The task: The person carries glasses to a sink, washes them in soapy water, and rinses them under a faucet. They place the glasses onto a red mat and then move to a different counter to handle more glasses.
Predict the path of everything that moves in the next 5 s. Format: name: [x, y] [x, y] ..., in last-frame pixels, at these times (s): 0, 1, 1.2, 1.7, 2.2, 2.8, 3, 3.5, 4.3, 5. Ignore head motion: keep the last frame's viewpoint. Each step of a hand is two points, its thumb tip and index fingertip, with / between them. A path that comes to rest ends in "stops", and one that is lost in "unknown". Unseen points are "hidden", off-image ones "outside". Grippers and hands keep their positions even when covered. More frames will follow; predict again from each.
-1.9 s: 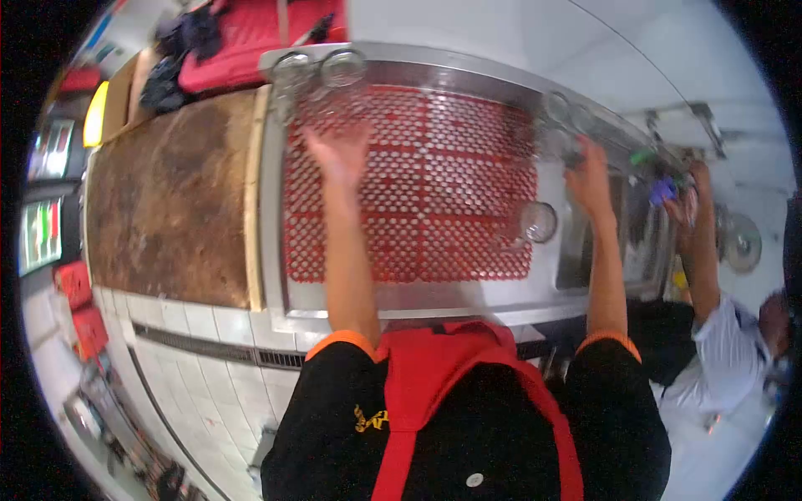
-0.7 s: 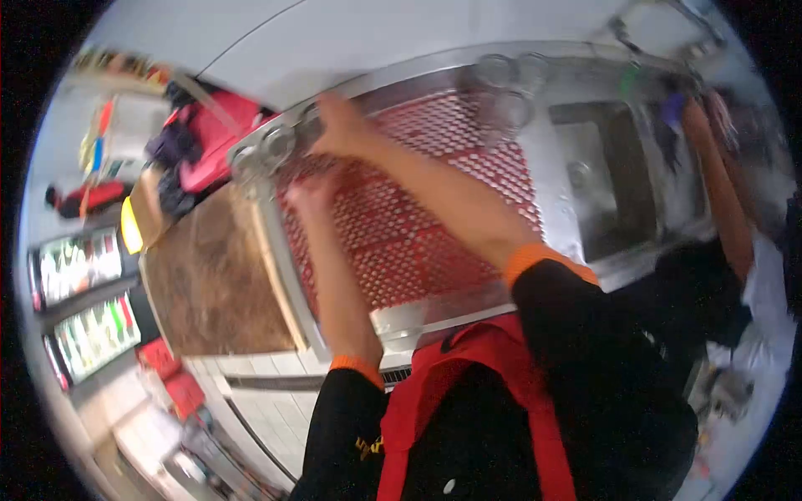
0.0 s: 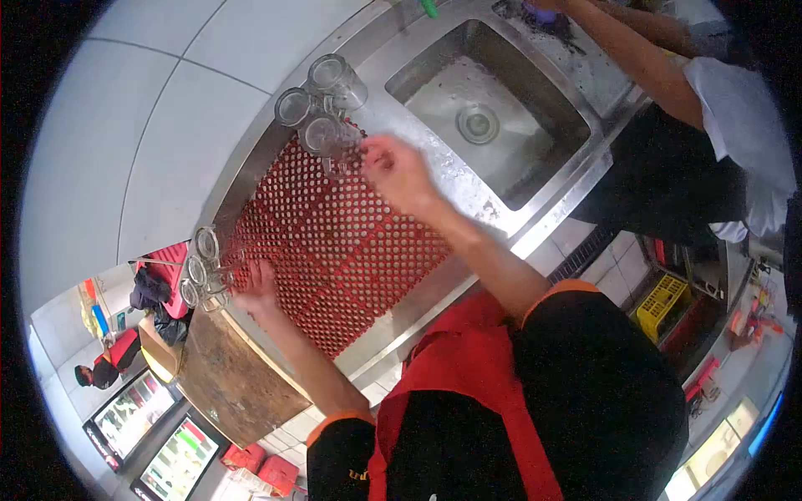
bunch of clear glass mugs: hidden hidden hidden hidden hidden [730, 161] [730, 161] [730, 161] [736, 173] [701, 134]
left hand: [228, 270]/[240, 254] [282, 115]/[296, 113] [283, 131]/[291, 129] [346, 143]/[292, 146] [357, 146]/[310, 137] [682, 200]/[686, 174] [710, 164]/[711, 141] [740, 193]/[737, 173] [736, 187]/[733, 186] [723, 154]/[723, 157]
right hand: [364, 167]/[359, 144] [333, 92]/[334, 48] [341, 97]/[350, 47] [464, 216]/[463, 182] [549, 297]/[561, 277] [613, 319]/[616, 312] [679, 273]/[683, 267] [749, 189]/[755, 180] [749, 192]/[750, 190] [723, 118]/[724, 119]

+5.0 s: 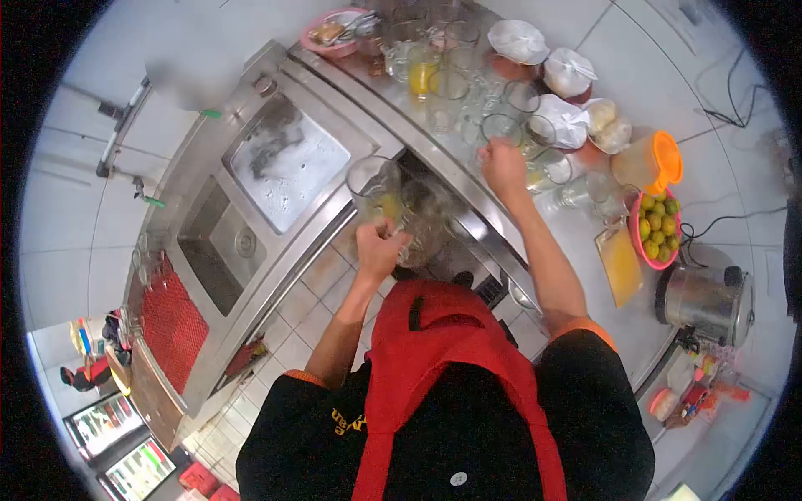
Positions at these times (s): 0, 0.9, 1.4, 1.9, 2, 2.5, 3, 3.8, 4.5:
bunch of clear glass mugs: [391, 207] [317, 227] [238, 228] [230, 221] [235, 210] [235, 190] [243, 196] [247, 192] [240, 182]
dish sponge: hidden [281, 39] [288, 33] [298, 25] [264, 36] [163, 167] [179, 172] [188, 127] [220, 127]
left hand: [407, 229]/[393, 238] [312, 235]/[315, 246] [237, 230]/[232, 237] [215, 231]/[208, 243] [218, 221]/[211, 231] [220, 190]/[215, 188] [227, 191]/[223, 190] [232, 189]/[227, 188] [226, 176]/[223, 177]
right hand: [483, 149]/[491, 148] [342, 233]/[355, 224] [298, 41]/[299, 25] [305, 23]/[309, 17] [276, 31]/[284, 31] [222, 167]/[208, 175] [221, 184]/[219, 187] [223, 134]/[222, 142] [237, 149]/[237, 147]

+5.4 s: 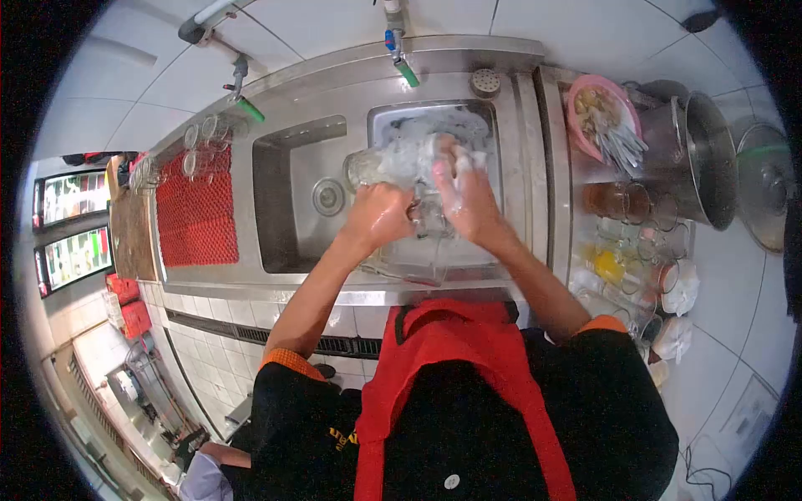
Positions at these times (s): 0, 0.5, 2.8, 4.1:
bunch of clear glass mugs: [403, 200] [396, 193] [413, 186] [427, 177]
dish sponge: [449, 160] [443, 162] [456, 160] [593, 108]
left hand: [409, 212]/[401, 204] [405, 217]/[399, 214] [385, 173]/[394, 188] [413, 184]/[400, 199]
right hand: [433, 161]/[445, 151] [425, 170]/[428, 161] [452, 148]/[436, 134] [584, 101]/[590, 97]

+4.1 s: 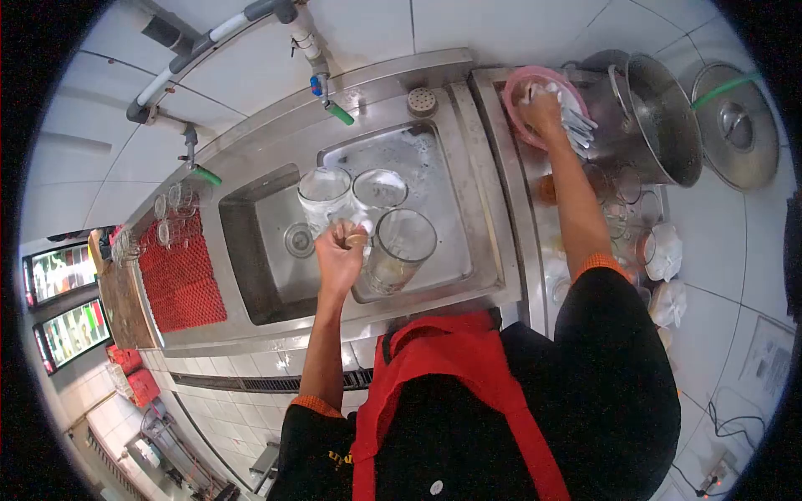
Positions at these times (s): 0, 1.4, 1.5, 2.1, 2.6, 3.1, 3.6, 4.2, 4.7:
bunch of clear glass mugs: [373, 213] [349, 219] [345, 210] [353, 221] [370, 225] [382, 199] [391, 209] [394, 212] [381, 215]
dish sponge: [531, 100] [414, 203] [385, 165] [418, 223] [405, 213] [527, 99] [535, 100] stops
left hand: [361, 222]/[351, 239] [353, 198]/[352, 210] [355, 191]/[359, 207] [354, 223]/[354, 231] [369, 226]/[364, 234] [392, 211]/[391, 210] [394, 212]/[393, 207] [398, 208]/[392, 194] [406, 222]/[402, 209]
right hand: [521, 95]/[527, 89] [395, 213]/[388, 196] [363, 196]/[356, 175] [406, 205]/[395, 183] [415, 218]/[412, 201] [518, 94]/[529, 87] [406, 184]/[402, 175] [398, 198]/[398, 195] [420, 218]/[428, 198]

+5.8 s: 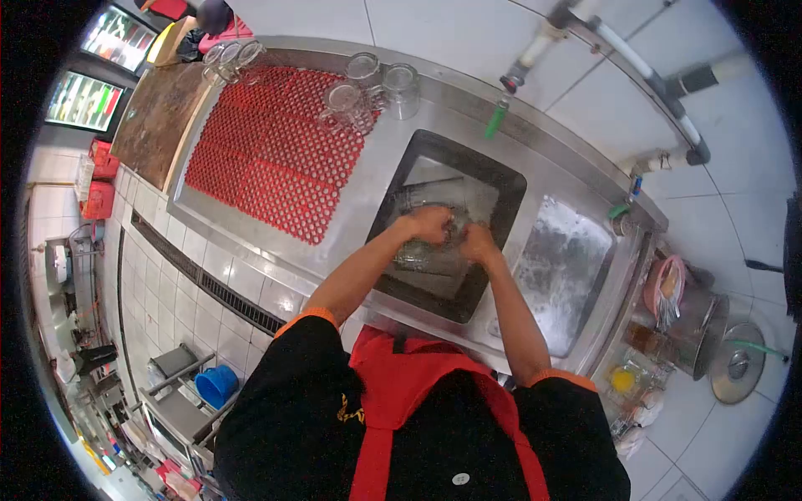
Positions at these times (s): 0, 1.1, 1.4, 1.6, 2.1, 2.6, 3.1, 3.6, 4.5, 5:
bunch of clear glass mugs: [429, 228] [445, 225] [436, 223] [439, 213] [443, 217] [438, 220] [439, 224] [433, 219] [409, 237] [263, 174]
left hand: [441, 231]/[442, 223] [436, 238]/[436, 228] [440, 235]/[444, 220] [450, 238]/[450, 229] [458, 239]/[460, 226] [441, 227]/[445, 220] [441, 229]/[446, 222] [450, 225]/[451, 218] [418, 251]/[414, 243] [283, 188]/[283, 184]
right hand: [458, 242]/[463, 233] [465, 232]/[471, 230] [455, 235]/[457, 234] [463, 232]/[459, 230] [470, 234]/[462, 228] [468, 234]/[465, 223] [470, 223]/[478, 211] [505, 90]/[507, 79] [500, 85]/[501, 80] [264, 249]/[281, 256]

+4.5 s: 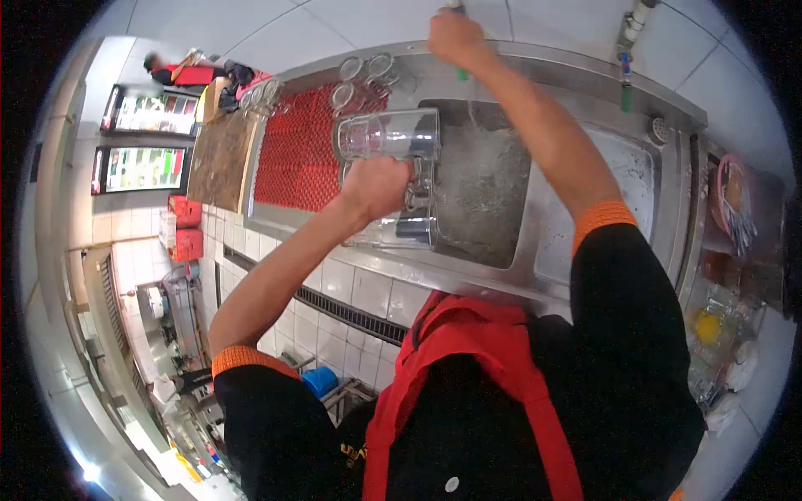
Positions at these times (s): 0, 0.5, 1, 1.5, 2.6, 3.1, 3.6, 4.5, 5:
bunch of clear glass mugs: [388, 173] [299, 170] [309, 136] [275, 149] [295, 87] stops
clear glass mug: hidden hidden [266, 159] [266, 159] [266, 159] [266, 159] [284, 138] [331, 77] [331, 77]
left hand: [396, 181]/[394, 177] [316, 176]/[316, 174] [310, 166]/[312, 165] [301, 175]/[305, 165] [287, 92]/[293, 71] [264, 120]/[263, 111] [269, 134]/[294, 132] [322, 99]/[327, 99] [321, 86]/[335, 86]
right hand: [439, 33]/[441, 29] [305, 222]/[322, 227] [290, 192]/[295, 185] [302, 156]/[290, 129] [302, 90]/[299, 64] [271, 148]/[259, 136] [286, 144]/[274, 124] [367, 76]/[357, 52] [378, 73]/[382, 50]

